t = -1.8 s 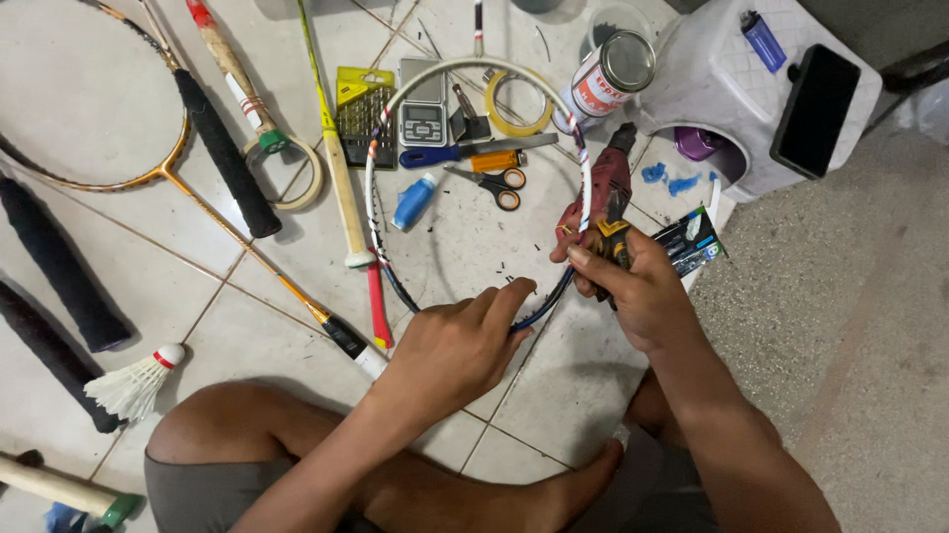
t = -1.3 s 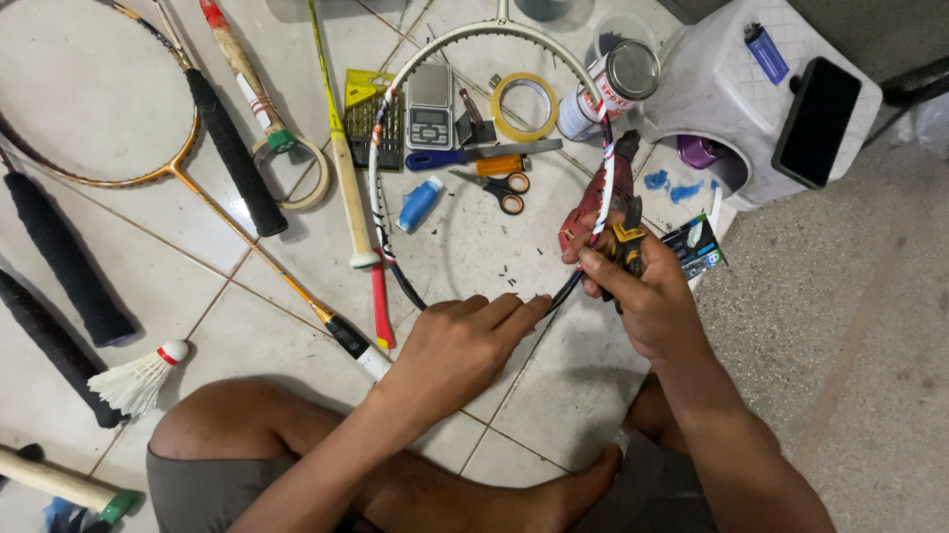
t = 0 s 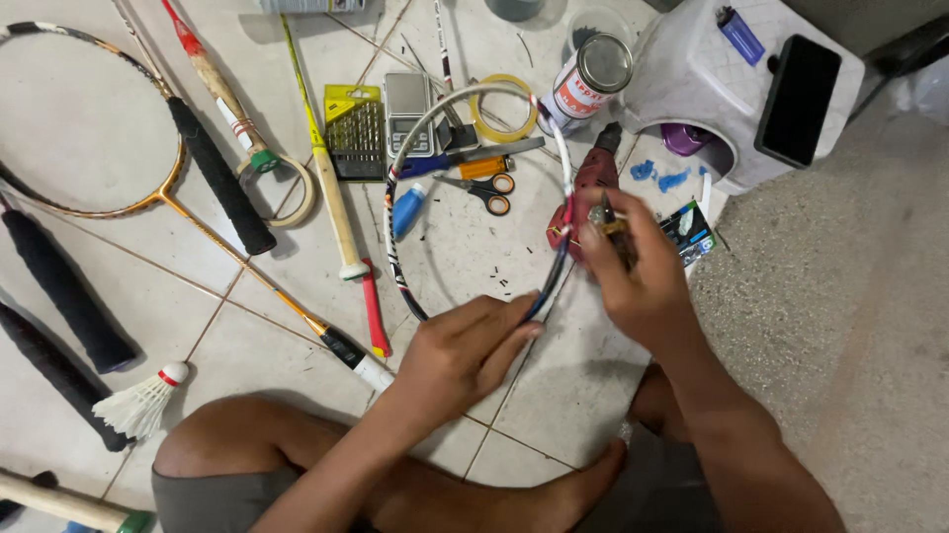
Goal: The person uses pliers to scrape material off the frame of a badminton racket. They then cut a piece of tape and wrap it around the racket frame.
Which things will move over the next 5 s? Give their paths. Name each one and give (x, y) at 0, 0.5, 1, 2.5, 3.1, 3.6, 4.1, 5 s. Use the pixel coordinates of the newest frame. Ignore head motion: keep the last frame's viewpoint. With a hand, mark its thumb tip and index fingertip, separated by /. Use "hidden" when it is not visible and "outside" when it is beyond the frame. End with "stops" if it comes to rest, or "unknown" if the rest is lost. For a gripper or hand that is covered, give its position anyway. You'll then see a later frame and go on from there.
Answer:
white and navy patterned badminton racket: (568, 175) (513, 137) (529, 144) (538, 155) (539, 157) (541, 155) (538, 158) (525, 162)
yellow and black pliers: (615, 232) (557, 319) (544, 318) (542, 323) (538, 327) (544, 331) (545, 321) (515, 262)
left hand: (536, 326)/(542, 302) (495, 311)/(489, 278) (502, 313)/(499, 279) (502, 318)/(499, 293) (504, 323)/(502, 304) (504, 317)/(513, 298) (507, 322)/(521, 299) (489, 294)/(467, 323)
right hand: (585, 232)/(583, 194) (583, 335)/(548, 282) (566, 322)/(526, 279) (574, 324)/(525, 285) (576, 338)/(525, 295) (577, 334)/(522, 294) (553, 375)/(525, 336) (509, 284)/(504, 246)

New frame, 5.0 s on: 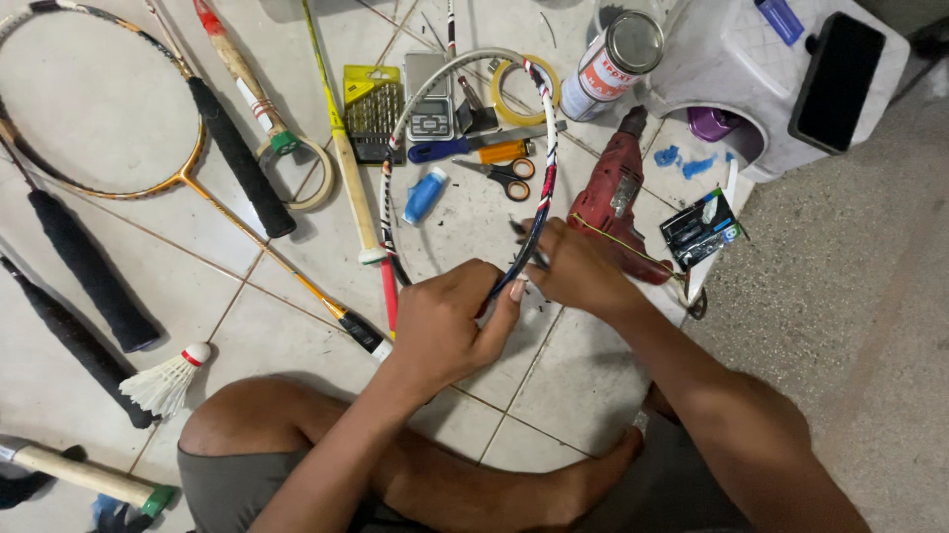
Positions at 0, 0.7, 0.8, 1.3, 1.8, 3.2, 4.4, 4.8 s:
white and navy patterned badminton racket: (552, 145) (546, 179) (544, 186) (541, 179) (554, 197) stops
yellow and black pliers: (534, 249) (488, 245) stops
black and orange scissors: (500, 173) (500, 173) (500, 173) (500, 173) (500, 173) (592, 290) hidden hidden
cream masking tape roll: (295, 173) (295, 173) (295, 173) (295, 173) (295, 173) (420, 160) (517, 324) (531, 339)
left hand: (515, 279)/(491, 308) (501, 299)/(491, 293) (497, 304)/(494, 291) (500, 321)/(513, 292) (332, 215)/(328, 194) (397, 214)/(387, 179) (544, 373)/(499, 254) (553, 392)/(513, 267)
right hand: (529, 270)/(523, 232) (598, 182)/(627, 213) (606, 171)/(644, 215) (643, 148)/(648, 168) (578, 198)/(588, 206) (583, 316)/(602, 321) (544, 337)/(549, 335) (570, 310)/(574, 319)

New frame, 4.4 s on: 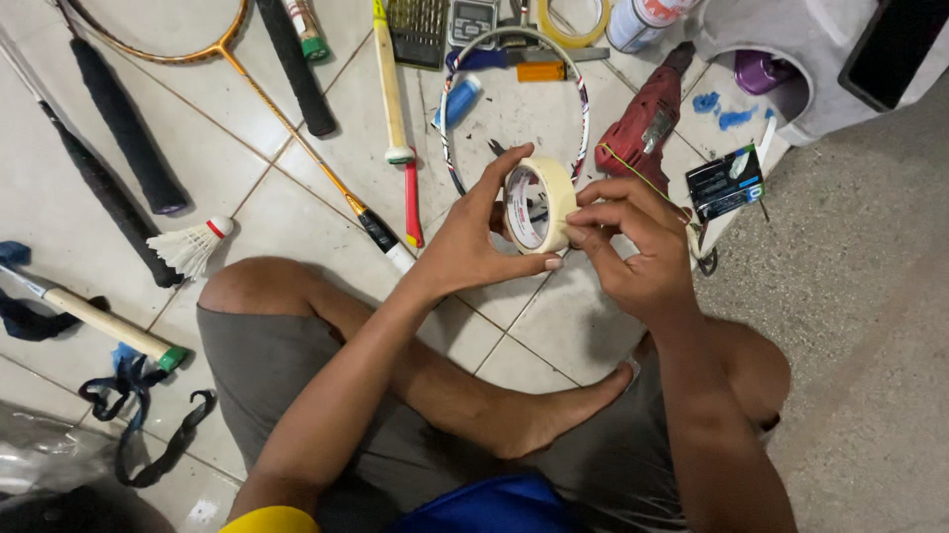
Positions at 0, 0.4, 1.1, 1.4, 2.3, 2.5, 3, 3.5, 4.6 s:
black and orange scissors: hidden hidden (615, 226) (615, 226) (615, 226) (615, 226) (615, 226) (617, 228) (603, 287)
cream masking tape roll: (540, 204) (552, 217) (548, 255) (557, 276) (561, 297) (567, 292) (549, 285) (543, 284) (539, 294)
left hand: (556, 265)/(530, 141) (563, 279)/(544, 146) (581, 267)/(547, 209) (579, 282)/(568, 229) (578, 293)/(570, 218) (580, 299)/(597, 219) (562, 295)/(582, 198) (554, 295)/(569, 182) (550, 316)/(579, 195)
right hand: (563, 222)/(569, 219) (593, 197)/(595, 210) (615, 191)/(618, 198) (604, 193)/(611, 196) (599, 202)/(605, 206) (597, 204)/(601, 207) (605, 227)/(611, 228) (588, 250)/(606, 254) (602, 330)/(614, 311)

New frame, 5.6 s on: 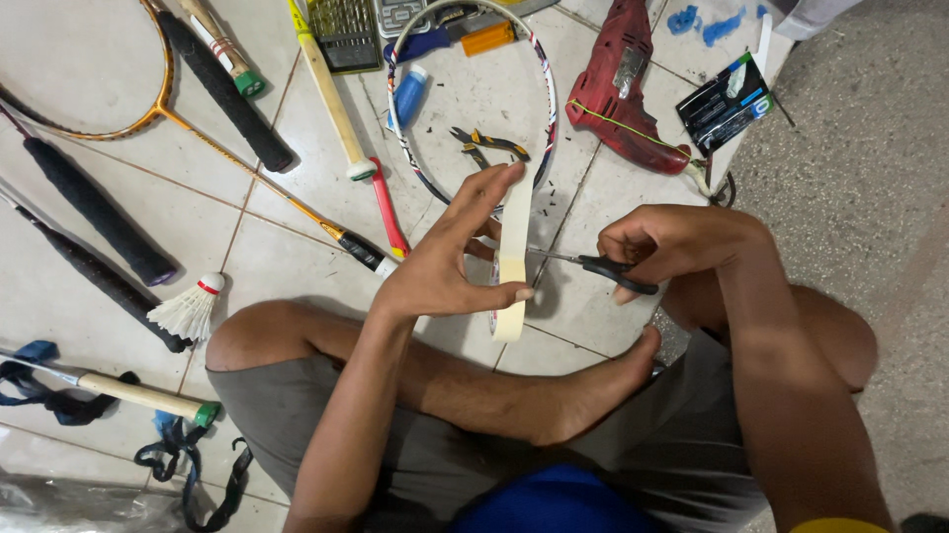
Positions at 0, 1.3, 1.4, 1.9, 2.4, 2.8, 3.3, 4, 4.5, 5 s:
white and navy patterned badminton racket: (552, 92) (552, 92) (552, 92) (552, 92) (552, 92) (552, 92) (552, 92) (484, 64) outside (559, 359)
black and orange scissors: (598, 265) (578, 275) (574, 269) (600, 209) (589, 204) (594, 213) stops
cream masking tape roll: (507, 299) (510, 305) (505, 303) (477, 281) (417, 255) (380, 238) stops
piece of cream masking tape: hidden hidden hidden (475, 178) (508, 187) (530, 193) (554, 181) (592, 162) (647, 234) (836, 275)
left hand: (530, 293)/(520, 166) (531, 309)/(529, 181) (526, 302)/(524, 176) (496, 285)/(466, 140) (426, 217)/(396, 130) (528, 237)/(535, 221) (505, 228)/(522, 199) (329, 197)/(335, 161) (212, 186)/(244, 137) (390, 291)/(398, 292)
right hand: (614, 301)/(628, 280) (601, 306)/(613, 284) (592, 303)/(602, 279) (602, 239)/(632, 226) (601, 234)/(601, 228) (556, 191)/(552, 162) (571, 165)/(570, 157) (601, 139)/(607, 132) (677, 196)/(682, 193) (888, 213)/(925, 171)

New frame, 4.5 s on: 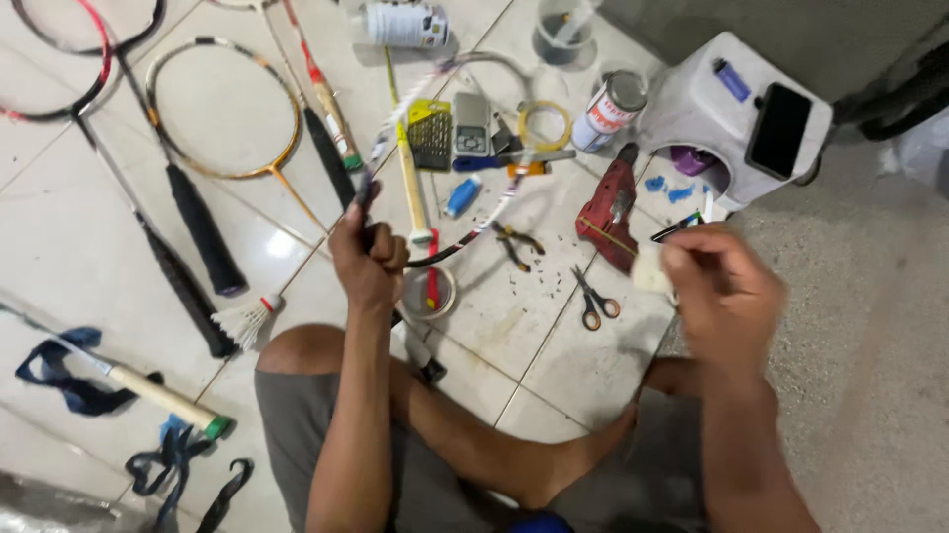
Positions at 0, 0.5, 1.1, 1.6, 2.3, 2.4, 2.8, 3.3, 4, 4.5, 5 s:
white and navy patterned badminton racket: (408, 107) (576, 375) (590, 466) (604, 482) (625, 494) (636, 486) (681, 469) (702, 458) (707, 468) (713, 470) (716, 472)
piece of cream masking tape: (652, 269) (755, 286) (631, 345) (623, 383) (599, 362) (596, 359) (582, 346) stops
left hand: (352, 211)/(381, 187) (483, 287)/(477, 297) (529, 315)/(536, 322) (529, 279)/(548, 280) (547, 328)/(577, 296) (548, 325)/(579, 292) (553, 325)/(584, 289) (567, 323)/(584, 291) stops
right hand: (671, 247)/(673, 247) (773, 250)/(786, 234) (634, 317)/(627, 314) (628, 361)/(627, 348) (587, 343)/(588, 324) (582, 340)/(580, 330) (581, 329)/(580, 322) (586, 320)/(580, 323) (583, 325)/(575, 328) stops

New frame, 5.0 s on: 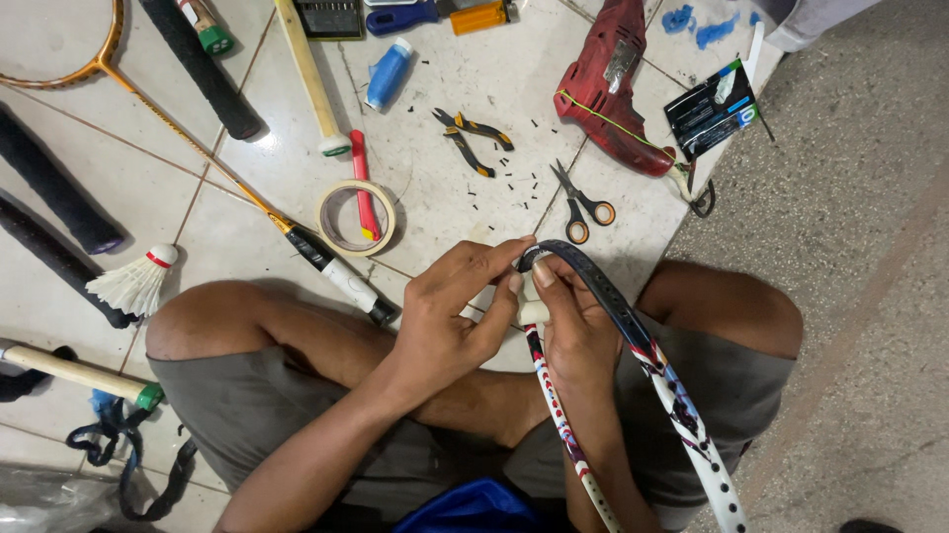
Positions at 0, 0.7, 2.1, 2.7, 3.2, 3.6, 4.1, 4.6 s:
white and navy patterned badminton racket: (709, 465) (713, 468) (698, 461) (646, 467) (613, 468) (613, 468) (626, 465) (631, 468)
piece of cream masking tape: (531, 309) (532, 310) (536, 296) (536, 288) (527, 287) (528, 302) (526, 315) (528, 310)
left hand: (510, 273)/(532, 239) (510, 273)/(531, 239) (498, 276)/(531, 251) (527, 299)/(528, 253) (540, 308)/(532, 248) (507, 287)/(522, 249) (520, 274)/(512, 248) (520, 279)/(514, 251)
right hand: (543, 269)/(537, 268) (547, 266)/(538, 264) (559, 261)/(546, 257) (588, 291)/(566, 284) (561, 319)/(539, 300) (536, 339)/(541, 332) (534, 344)/(537, 334) (537, 335)/(542, 331)

